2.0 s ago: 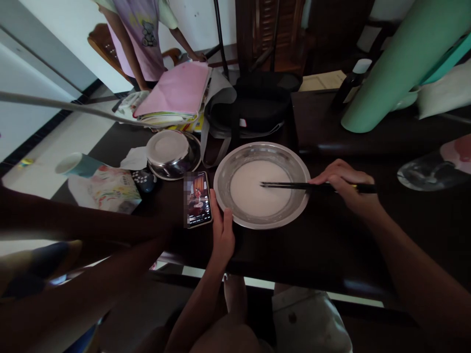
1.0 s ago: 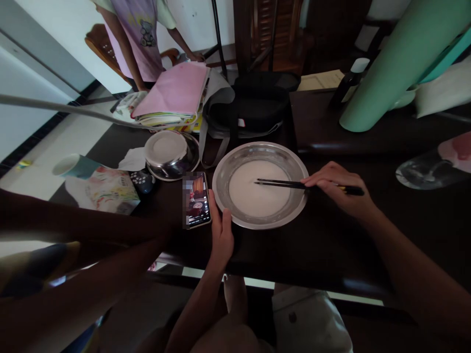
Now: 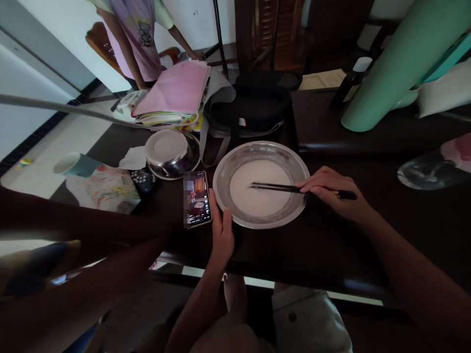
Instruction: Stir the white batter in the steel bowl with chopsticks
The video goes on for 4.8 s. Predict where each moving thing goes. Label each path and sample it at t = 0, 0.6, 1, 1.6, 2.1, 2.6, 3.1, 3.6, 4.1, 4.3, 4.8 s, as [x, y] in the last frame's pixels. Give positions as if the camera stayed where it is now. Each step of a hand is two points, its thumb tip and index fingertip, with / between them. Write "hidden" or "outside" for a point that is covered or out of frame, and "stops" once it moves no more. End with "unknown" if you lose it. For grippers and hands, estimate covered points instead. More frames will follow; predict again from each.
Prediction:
pair of black chopsticks: [304, 190] [309, 194] [301, 193] [310, 194] [311, 186] [315, 194] [306, 188] [313, 193] [313, 192] [312, 195] [314, 189]
right hand: [313, 188]/[304, 195] [317, 184]/[305, 191] [312, 189]/[302, 194] [317, 184]/[305, 191] [317, 182]/[306, 190] [320, 181]/[306, 190] [313, 186]/[302, 191] [318, 181]/[305, 190] stops

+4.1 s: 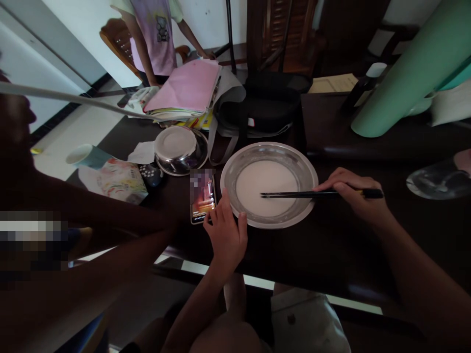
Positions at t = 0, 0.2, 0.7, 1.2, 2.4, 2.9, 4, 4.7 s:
pair of black chopsticks: [322, 194] [321, 197] [324, 191] [319, 198] [327, 187] [317, 196] [311, 193] [313, 192]

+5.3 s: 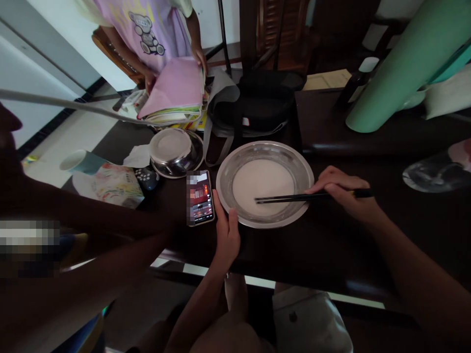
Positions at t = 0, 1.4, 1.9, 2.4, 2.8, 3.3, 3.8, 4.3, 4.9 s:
pair of black chopsticks: [314, 196] [306, 193] [330, 184] [322, 195] [309, 193] [329, 186] [313, 193] [323, 183] [311, 187]
right hand: [324, 185]/[310, 192] [317, 187]/[307, 192] [336, 170]/[322, 180] [327, 179]/[314, 191] [320, 187]/[310, 192] [334, 172]/[319, 182] [322, 181]/[312, 189] [327, 175]/[316, 184] [321, 184]/[310, 189]

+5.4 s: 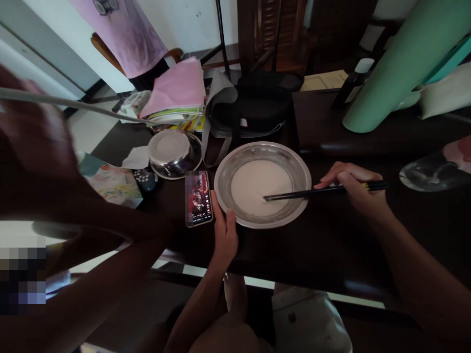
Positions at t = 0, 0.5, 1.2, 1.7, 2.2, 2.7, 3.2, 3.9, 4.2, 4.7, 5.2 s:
pair of black chopsticks: [325, 191] [307, 187] [312, 184] [319, 192] [312, 185] [323, 192] [309, 185] [311, 184] [306, 186] [327, 192] [304, 190]
right hand: [328, 172]/[315, 184] [317, 183]/[307, 189] [318, 179]/[308, 185] [324, 176]/[311, 185] [320, 180]/[309, 185] [326, 174]/[312, 184] [317, 181]/[308, 188] [317, 179]/[307, 186] [314, 182]/[305, 188] [330, 171]/[317, 183] [313, 185]/[304, 191]

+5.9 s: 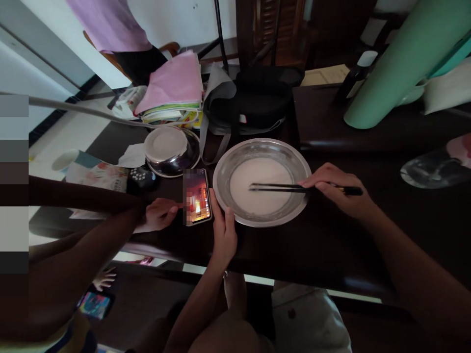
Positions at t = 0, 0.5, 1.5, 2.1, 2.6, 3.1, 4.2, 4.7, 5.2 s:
pair of black chopsticks: [306, 188] [324, 186] [326, 185] [314, 183] [321, 190] [311, 184] [322, 182] [321, 192] [314, 183]
right hand: [317, 183]/[307, 189] [326, 172]/[313, 183] [330, 170]/[317, 181] [321, 179]/[310, 184] [326, 175]/[313, 185] [319, 181]/[309, 185] [326, 173]/[317, 185] [327, 177]/[318, 191] [319, 179]/[312, 188]

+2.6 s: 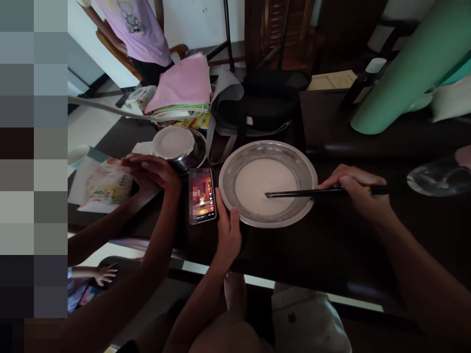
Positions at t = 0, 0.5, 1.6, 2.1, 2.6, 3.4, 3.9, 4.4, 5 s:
pair of black chopsticks: [327, 192] [317, 186] [328, 184] [327, 194] [320, 185] [331, 190] [315, 188] [329, 189] [324, 184]
right hand: [333, 177]/[319, 187] [325, 183]/[314, 187] [332, 175]/[323, 187] [333, 179]/[324, 193] [325, 181]/[317, 190] [335, 173]/[324, 181] [323, 184]/[314, 187] [332, 176]/[319, 184] [329, 178]/[318, 184]

